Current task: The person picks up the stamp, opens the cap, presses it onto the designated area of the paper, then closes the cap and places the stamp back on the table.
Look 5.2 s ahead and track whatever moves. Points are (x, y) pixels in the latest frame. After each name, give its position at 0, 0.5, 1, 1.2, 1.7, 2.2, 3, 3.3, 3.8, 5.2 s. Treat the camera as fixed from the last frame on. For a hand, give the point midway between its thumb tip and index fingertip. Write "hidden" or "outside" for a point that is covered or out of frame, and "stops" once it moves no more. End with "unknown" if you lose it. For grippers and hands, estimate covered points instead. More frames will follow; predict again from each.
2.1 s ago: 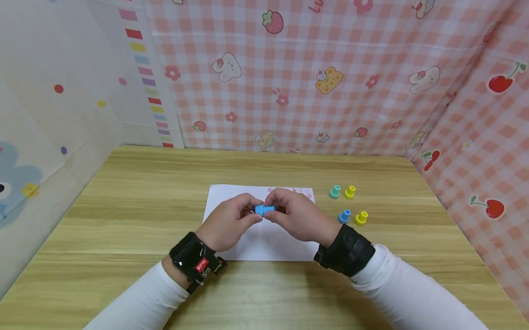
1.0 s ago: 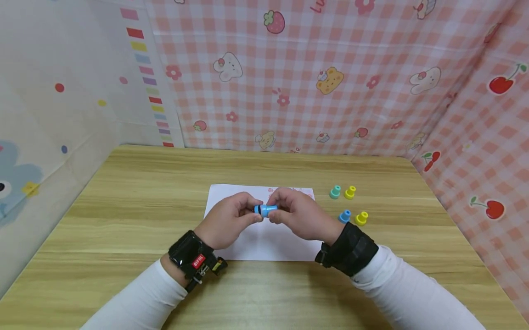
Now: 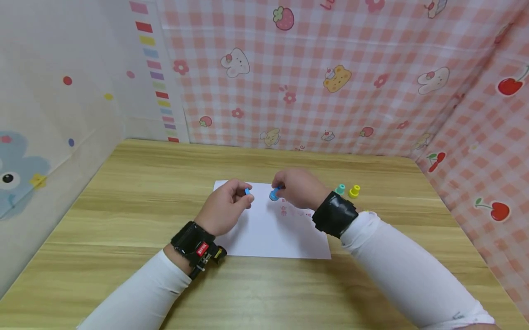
blue stamp cap: (247, 192) (248, 193) (249, 194) (249, 194) (249, 194) (250, 195) (251, 195) (252, 196) (252, 197) (256, 198)

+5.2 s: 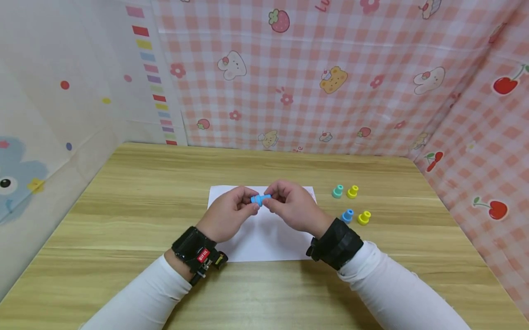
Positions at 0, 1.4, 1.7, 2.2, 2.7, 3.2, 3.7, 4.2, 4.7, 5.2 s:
blue stamp: (263, 199) (265, 205) (266, 206) (266, 208) (267, 209) (267, 209) (268, 210) (267, 207) (267, 206) (280, 199)
blue stamp cap: (254, 200) (256, 206) (257, 206) (258, 208) (259, 209) (259, 210) (260, 211) (259, 208) (259, 206) (273, 201)
left hand: (259, 200) (262, 206) (263, 207) (264, 209) (264, 210) (264, 210) (265, 211) (265, 209) (265, 205) (261, 198)
right hand: (263, 199) (264, 205) (265, 206) (266, 208) (266, 209) (266, 210) (267, 211) (266, 208) (266, 206) (278, 198)

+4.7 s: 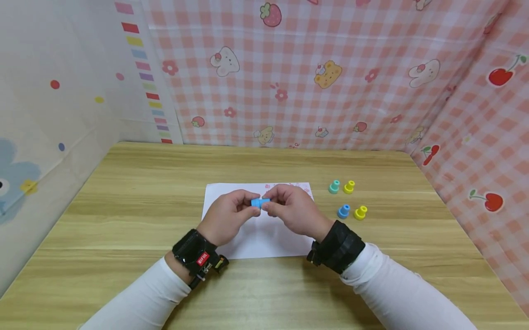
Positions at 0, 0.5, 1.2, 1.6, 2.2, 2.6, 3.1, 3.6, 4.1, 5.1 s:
blue stamp: (262, 203) (274, 196) (323, 191) (349, 204) (350, 224) stops
blue stamp cap: (254, 204) (268, 198) (319, 195) hidden hidden hidden hidden hidden hidden hidden
mint green stamp: (335, 186) (335, 186) (335, 186) (335, 186) (335, 186) (335, 186) (333, 187) (312, 179) (271, 196) (260, 201)
mint green stamp cap: hidden hidden hidden hidden hidden hidden hidden (308, 181) (265, 198) (253, 203)
left hand: (260, 203) (256, 195) (239, 189) (237, 189) (236, 191) (237, 192) (238, 195) (245, 193) (258, 197) (258, 203)
right hand: (261, 203) (273, 195) (319, 190) (344, 201) (344, 220) (340, 185) (330, 181) (310, 179) (274, 196) (259, 201)

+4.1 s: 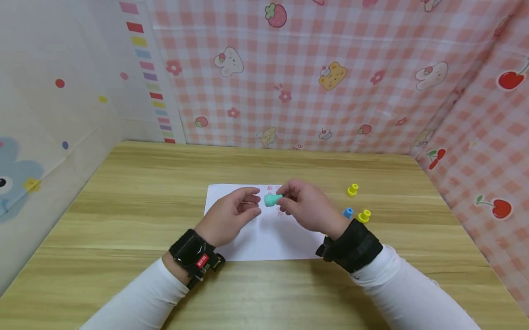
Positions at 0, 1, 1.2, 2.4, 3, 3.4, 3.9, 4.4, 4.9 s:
mint green stamp: (273, 199) (262, 204) (262, 203) (269, 202) (269, 206) (268, 205) (268, 205) (270, 201) (268, 200)
mint green stamp cap: (267, 200) (255, 205) (255, 205) (242, 195) (243, 195) (244, 196) (244, 197) (244, 198) (254, 201)
left hand: (260, 199) (260, 205) (259, 205) (246, 193) (246, 194) (248, 195) (249, 197) (248, 197) (256, 201)
right hand: (276, 198) (261, 203) (261, 203) (265, 199) stops

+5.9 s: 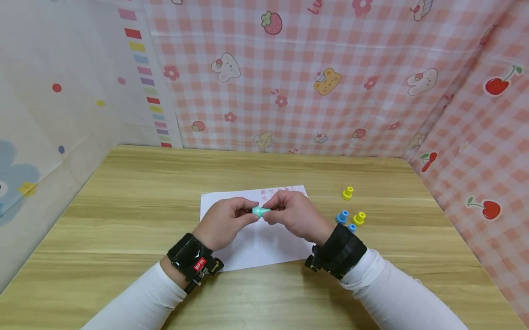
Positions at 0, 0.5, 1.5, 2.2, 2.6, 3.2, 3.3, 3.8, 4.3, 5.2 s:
mint green stamp: (262, 212) (263, 214) (337, 190) (338, 201) stops
mint green stamp cap: (255, 211) (255, 213) (333, 193) hidden hidden hidden hidden hidden hidden hidden
yellow stamp: (348, 192) (348, 192) (348, 192) (348, 192) (348, 192) (348, 192) (348, 192) (346, 193) (346, 193) (310, 187)
left hand: (259, 210) (260, 212) (233, 217) (233, 218) (234, 216) (236, 212) stops
right hand: (262, 212) (263, 213) (331, 187) (333, 196) (332, 198) (344, 183) (344, 184) (342, 188) (344, 186) (309, 184)

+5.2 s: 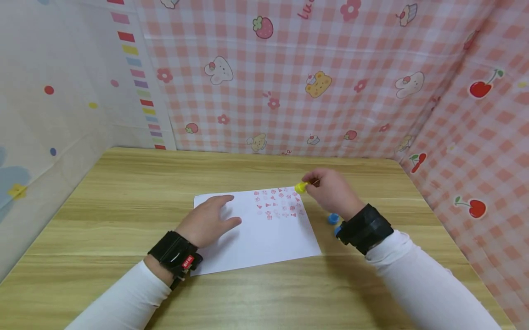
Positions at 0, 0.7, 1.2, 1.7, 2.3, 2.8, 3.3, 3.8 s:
yellow stamp: (302, 187) (271, 203) (261, 210) (261, 212) (261, 213) (264, 211) (268, 208) (268, 204)
yellow stamp cap: (298, 189) (265, 204) (255, 211) (253, 213) (253, 214) (250, 210) (245, 207) (242, 205)
left hand: (237, 206) (251, 204) (257, 209) (257, 212) (256, 212) (253, 209) (249, 206) (245, 204)
right hand: (301, 184) (274, 203) (265, 211) (258, 215) (259, 215) (261, 212) (265, 207) (266, 201)

